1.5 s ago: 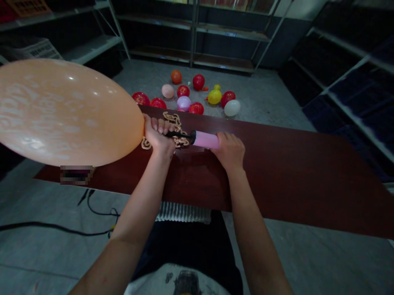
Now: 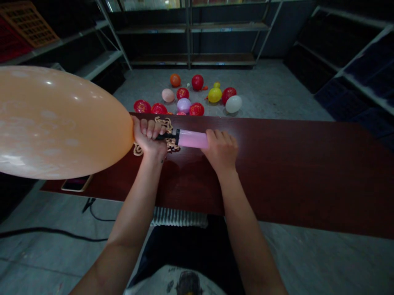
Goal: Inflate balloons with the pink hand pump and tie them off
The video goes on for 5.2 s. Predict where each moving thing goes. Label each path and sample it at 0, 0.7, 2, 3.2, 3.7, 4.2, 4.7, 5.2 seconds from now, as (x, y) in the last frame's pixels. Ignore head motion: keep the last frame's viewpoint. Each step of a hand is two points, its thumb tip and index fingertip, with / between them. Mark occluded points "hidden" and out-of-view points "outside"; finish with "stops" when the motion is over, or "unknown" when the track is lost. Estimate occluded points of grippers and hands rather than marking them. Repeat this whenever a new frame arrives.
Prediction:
peach printed balloon: (58, 123) (56, 134) (46, 134) (77, 60) (118, 66) (102, 69) (83, 74) (99, 79)
pink hand pump: (192, 139) (212, 137) (202, 142) (187, 132) (190, 140) (208, 145) (210, 144) (202, 139)
left hand: (129, 108)/(144, 135) (103, 118)/(119, 134) (128, 119)/(141, 138) (147, 87)/(153, 104) (166, 92)/(165, 102) unknown
right hand: (207, 140)/(208, 136) (227, 138)/(228, 130) (214, 143)/(218, 137) (195, 143)/(203, 136) (186, 146)/(189, 142) (206, 148)/(205, 145) (205, 149)/(204, 145) (200, 147)/(201, 139)

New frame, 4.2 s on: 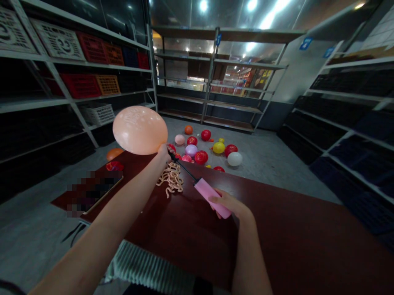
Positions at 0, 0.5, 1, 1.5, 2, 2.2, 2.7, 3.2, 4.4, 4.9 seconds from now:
peach printed balloon: (150, 127) (139, 128) (147, 132) (111, 126) (117, 106) (141, 130) (116, 137) (86, 123) (118, 142) (91, 110)
pink hand pump: (208, 194) (210, 194) (205, 188) (203, 183) (205, 180) (208, 180) (206, 181) (200, 181) (202, 182) (197, 179)
right hand: (206, 197)/(205, 194) (205, 198)/(204, 193) (201, 194)/(202, 187) (203, 193)/(206, 181) (202, 189)/(207, 180) (207, 188)/(213, 181) (206, 188)/(211, 178) (204, 188)/(209, 177) (204, 188)/(209, 177) (197, 188)/(204, 177)

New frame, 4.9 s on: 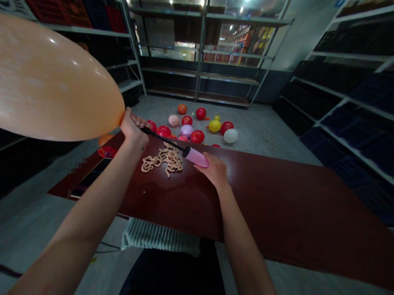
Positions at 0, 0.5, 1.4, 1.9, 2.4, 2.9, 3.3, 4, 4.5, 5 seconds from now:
peach printed balloon: (54, 82) (127, 86) (121, 110) (209, 125) (199, 123) (199, 130) (196, 129) (213, 127) (209, 128) (209, 127)
pink hand pump: (195, 157) (205, 155) (195, 178) stops
short beige cord: hidden hidden hidden hidden hidden hidden hidden hidden (179, 170) (187, 146)
left hand: (130, 109)/(133, 121) (178, 119)/(181, 132) (156, 135)/(153, 144) unknown
right hand: (196, 166)/(202, 154) (199, 164)/(207, 159) (187, 180)/(188, 173) (185, 156)/(180, 147) (195, 158)/(192, 154) (195, 159)/(193, 162) (198, 159)/(195, 161) (206, 150)/(204, 150) (202, 149)/(199, 151) (201, 150)/(200, 151)

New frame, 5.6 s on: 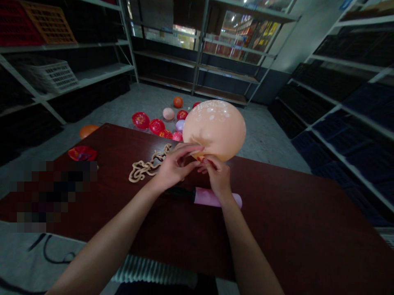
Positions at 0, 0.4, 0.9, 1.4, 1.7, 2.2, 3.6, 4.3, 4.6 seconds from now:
peach printed balloon: (214, 130) (205, 131) (200, 132) (203, 131) (208, 133) (209, 132) (189, 131) (204, 131) (201, 131)
short beige cord: (196, 154) (201, 152) (207, 164) (201, 164) (192, 162) (191, 166) (207, 164) (205, 163) (197, 158)
left hand: (199, 162)/(203, 150) (201, 166)/(211, 157) (199, 166)/(206, 166) (198, 159)/(201, 161) (195, 151)/(194, 148) (199, 155)/(198, 153) (206, 169)/(203, 172) (197, 160)/(196, 162) (190, 152)/(189, 154)
right hand: (203, 159)/(199, 158) (199, 162)/(196, 164) (198, 164)/(192, 155) (212, 159)/(205, 168) (191, 168)/(191, 175) (184, 173)/(186, 169) (212, 157)/(214, 168) (210, 157)/(203, 169) (199, 167)/(198, 160)

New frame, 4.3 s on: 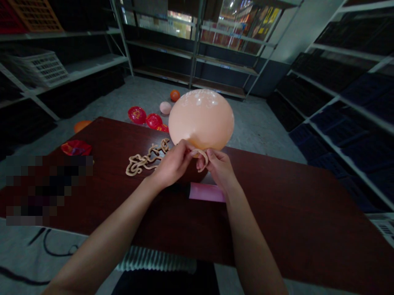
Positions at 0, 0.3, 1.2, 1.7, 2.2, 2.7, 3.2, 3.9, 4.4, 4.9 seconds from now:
peach printed balloon: (201, 122) (198, 122) (205, 125) (203, 125) (202, 123) (198, 123) (198, 122) (195, 123) stops
short beige cord: (203, 155) (194, 150) (198, 163) (200, 165) (207, 153) (208, 156) (206, 158) (194, 153) (200, 151) hidden
left hand: (195, 152)/(193, 154) (187, 144)/(186, 146) (199, 152)/(198, 152) (201, 152)/(197, 152) (196, 150)/(196, 146) (197, 156)/(207, 155) (202, 160)/(205, 157) (194, 145)/(187, 159) (198, 156)/(203, 150) (195, 154)/(196, 152)
right hand: (207, 149)/(201, 161) (197, 159)/(196, 152) (195, 159)/(193, 159) (192, 160)/(193, 162) (197, 153)/(196, 158) (200, 152)/(198, 153) (198, 153)/(198, 153) (194, 154)/(192, 156) (200, 151)/(196, 152) (201, 153)/(198, 153)

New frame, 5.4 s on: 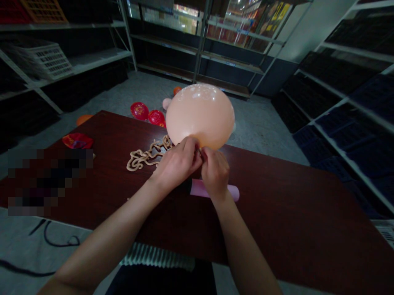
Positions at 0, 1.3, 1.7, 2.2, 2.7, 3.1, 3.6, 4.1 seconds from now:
peach printed balloon: (200, 117) (211, 124) (206, 121) (200, 119) (209, 123) (225, 123) (223, 121) (214, 120)
short beige cord: hidden (195, 150) (205, 151) (205, 152) (195, 151) (185, 147) (194, 147) (180, 146)
left hand: (196, 152)/(197, 149) (196, 142)/(190, 135) (202, 152)/(202, 145) (203, 151)/(204, 144) (192, 137)/(187, 143) (177, 124)/(177, 138) (195, 137)/(186, 135) (177, 127)/(172, 133)
right hand: (203, 154)/(196, 151) (195, 153)/(194, 153) (204, 150)/(202, 149) (201, 151)/(198, 151) (194, 153)/(192, 154) (189, 157)/(186, 158) (198, 152)/(195, 152) (190, 157)/(186, 160)

